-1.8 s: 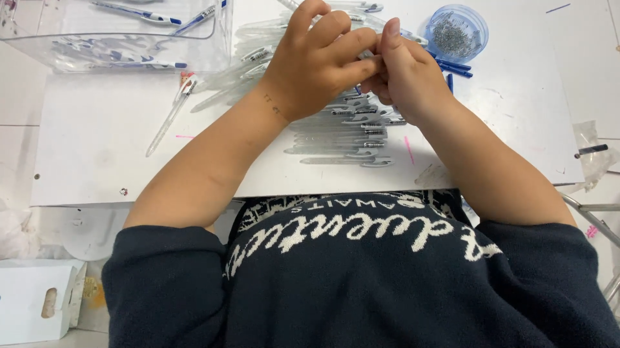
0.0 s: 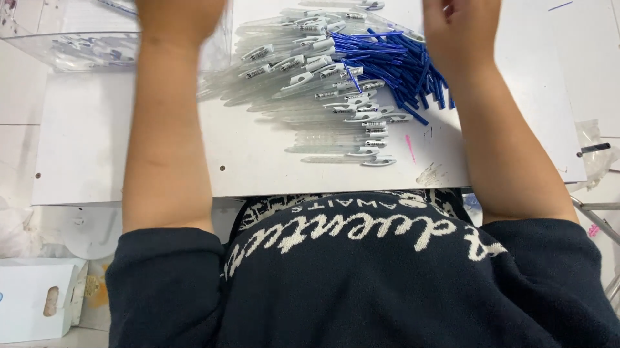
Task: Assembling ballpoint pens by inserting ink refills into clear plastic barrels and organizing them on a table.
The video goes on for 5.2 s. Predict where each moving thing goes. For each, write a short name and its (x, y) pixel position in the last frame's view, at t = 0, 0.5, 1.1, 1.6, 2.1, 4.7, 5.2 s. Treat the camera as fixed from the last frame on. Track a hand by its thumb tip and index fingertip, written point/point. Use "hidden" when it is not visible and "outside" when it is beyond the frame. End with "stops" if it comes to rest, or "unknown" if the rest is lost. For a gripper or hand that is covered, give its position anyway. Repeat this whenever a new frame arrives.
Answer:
clear pen with white clip: hidden (340, 26) (324, 20) (324, 30) (314, 22) hidden hidden
clear pen with white clip: (116, 7) (116, 7) (116, 7) (116, 7) (116, 7) hidden (166, 5)
thin blue ink refill: hidden hidden hidden (377, 44) (376, 24) hidden hidden
right hand: outside/(437, 10) (392, 24)/(388, 30) outside/(421, 20) (370, 53)/(379, 42) (412, 26)/(412, 32) (429, 19)/(440, 21) (430, 12)/(436, 13)

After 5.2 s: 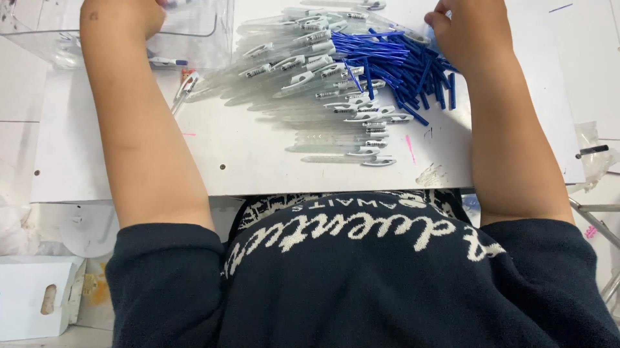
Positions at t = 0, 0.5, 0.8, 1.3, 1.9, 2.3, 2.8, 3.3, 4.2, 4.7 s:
clear pen with white clip: (167, 3) (336, 12) (341, 23) (325, 20) hidden hidden hidden (335, 18) (340, 20) outside
left hand: (175, 24)/(180, 23) (337, 36)/(352, 24) (340, 36)/(357, 23) (328, 41)/(364, 12) (319, 40)/(339, 36) (331, 53)/(354, 45) (326, 41)/(348, 36) (334, 25)/(350, 19) (366, 34)/(371, 51) (366, 22)/(377, 35)
right hand: (431, 13)/(437, 14) (387, 27)/(380, 14) (387, 28)/(382, 26) outside/(409, 19) (397, 53)/(404, 52) (378, 53)/(384, 43) (389, 36)/(389, 37) (395, 35)/(398, 25) (388, 17)/(388, 66) (386, 17)/(375, 44)

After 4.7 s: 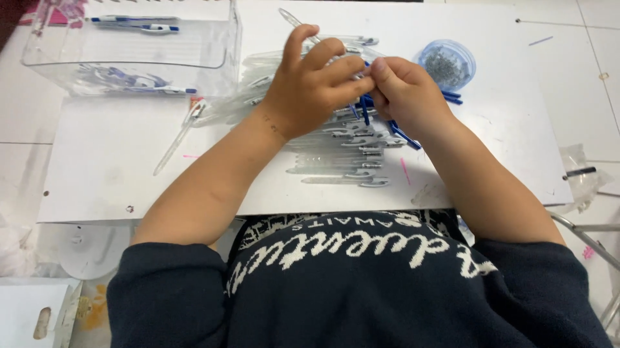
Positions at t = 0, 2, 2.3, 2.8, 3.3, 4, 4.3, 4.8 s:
clear pen with white clip: hidden hidden hidden hidden (189, 28) (312, 45) (300, 38) (324, 45)
blue plastic tube: hidden hidden hidden hidden hidden (380, 68) (359, 58) (385, 55)
thin blue ink refill: hidden hidden hidden hidden hidden (303, 43) (291, 35) (315, 43)
right hand: (375, 60)/(367, 83) (429, 53)/(430, 55) (430, 42)/(432, 47) (419, 54)/(424, 60) (432, 24)/(423, 20) (375, 74)/(371, 73) (375, 71)/(372, 66) (383, 59)/(386, 56)

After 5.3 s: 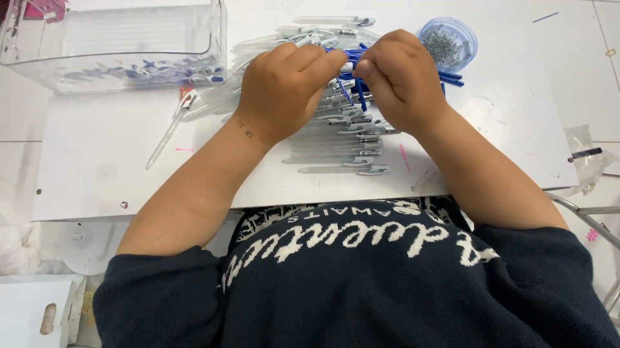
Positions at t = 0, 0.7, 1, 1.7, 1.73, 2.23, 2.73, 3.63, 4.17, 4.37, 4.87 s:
clear pen with white clip: (315, 60) (304, 59) (308, 62) (322, 59) (327, 59) (331, 64) (331, 93) (316, 94) (316, 94) (316, 94) hidden
thin blue ink refill: (325, 36) (346, 55) (354, 62) hidden hidden hidden hidden hidden hidden hidden hidden
left hand: (311, 72)/(340, 61) (305, 72)/(337, 50) (313, 78)/(348, 61) (342, 67)/(358, 68) (353, 67)/(363, 73) (355, 78)/(359, 95) (340, 97)/(368, 94) (140, 16)/(121, 13) (163, 63)/(165, 62) (148, 33)/(154, 36) (328, 63)/(328, 54)
right hand: (364, 60)/(364, 70) (388, 78)/(390, 64) (364, 64)/(365, 64) (382, 40)/(358, 62) (381, 45)/(351, 70) (368, 47)/(362, 100) (432, 11)/(445, 30) (435, 17)/(443, 35) (429, 27)/(438, 37) (433, 17)/(442, 29) (358, 61)/(362, 38)

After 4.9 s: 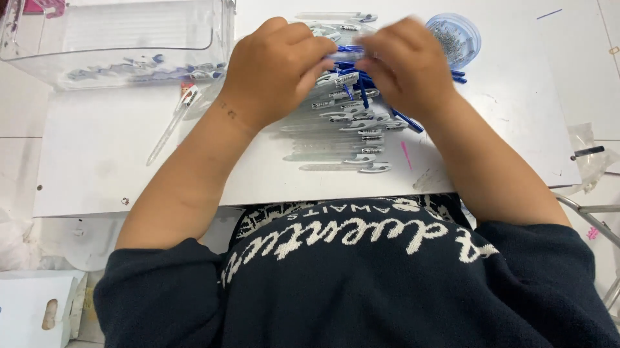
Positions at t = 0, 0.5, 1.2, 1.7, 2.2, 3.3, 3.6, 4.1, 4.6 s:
clear pen with white clip: (325, 56) (327, 35) (320, 64) (311, 62) (298, 57) (296, 48) (309, 40) (290, 45) (276, 46)
thin blue ink refill: hidden (340, 48) hidden hidden hidden (272, 36) (290, 22) hidden hidden
left hand: (328, 59)/(328, 50) (330, 34)/(341, 26) (320, 74)/(352, 47) (311, 73)/(349, 49) (319, 66)/(335, 46) (327, 58)/(350, 68) (341, 57)/(350, 69) (307, 49)/(334, 53) (285, 53)/(318, 41)
right hand: (358, 58)/(362, 34) (366, 59)/(358, 66) (368, 59)/(364, 65) (385, 32)/(384, 68) (368, 69)/(367, 65) (340, 102)/(341, 74) (343, 76)/(342, 77) (357, 56)/(356, 58) unknown

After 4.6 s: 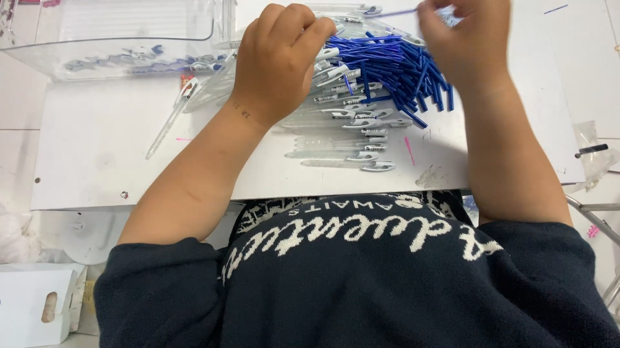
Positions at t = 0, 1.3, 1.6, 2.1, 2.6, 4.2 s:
clear pen with white clip: (281, 37) (313, 35) (331, 33) (332, 55) (333, 93) hidden
left hand: (290, 44)/(325, 32) (360, 70)/(361, 81) (359, 70)/(361, 81) (356, 60)/(364, 72) (335, 80)/(360, 96) outside/(176, 18)

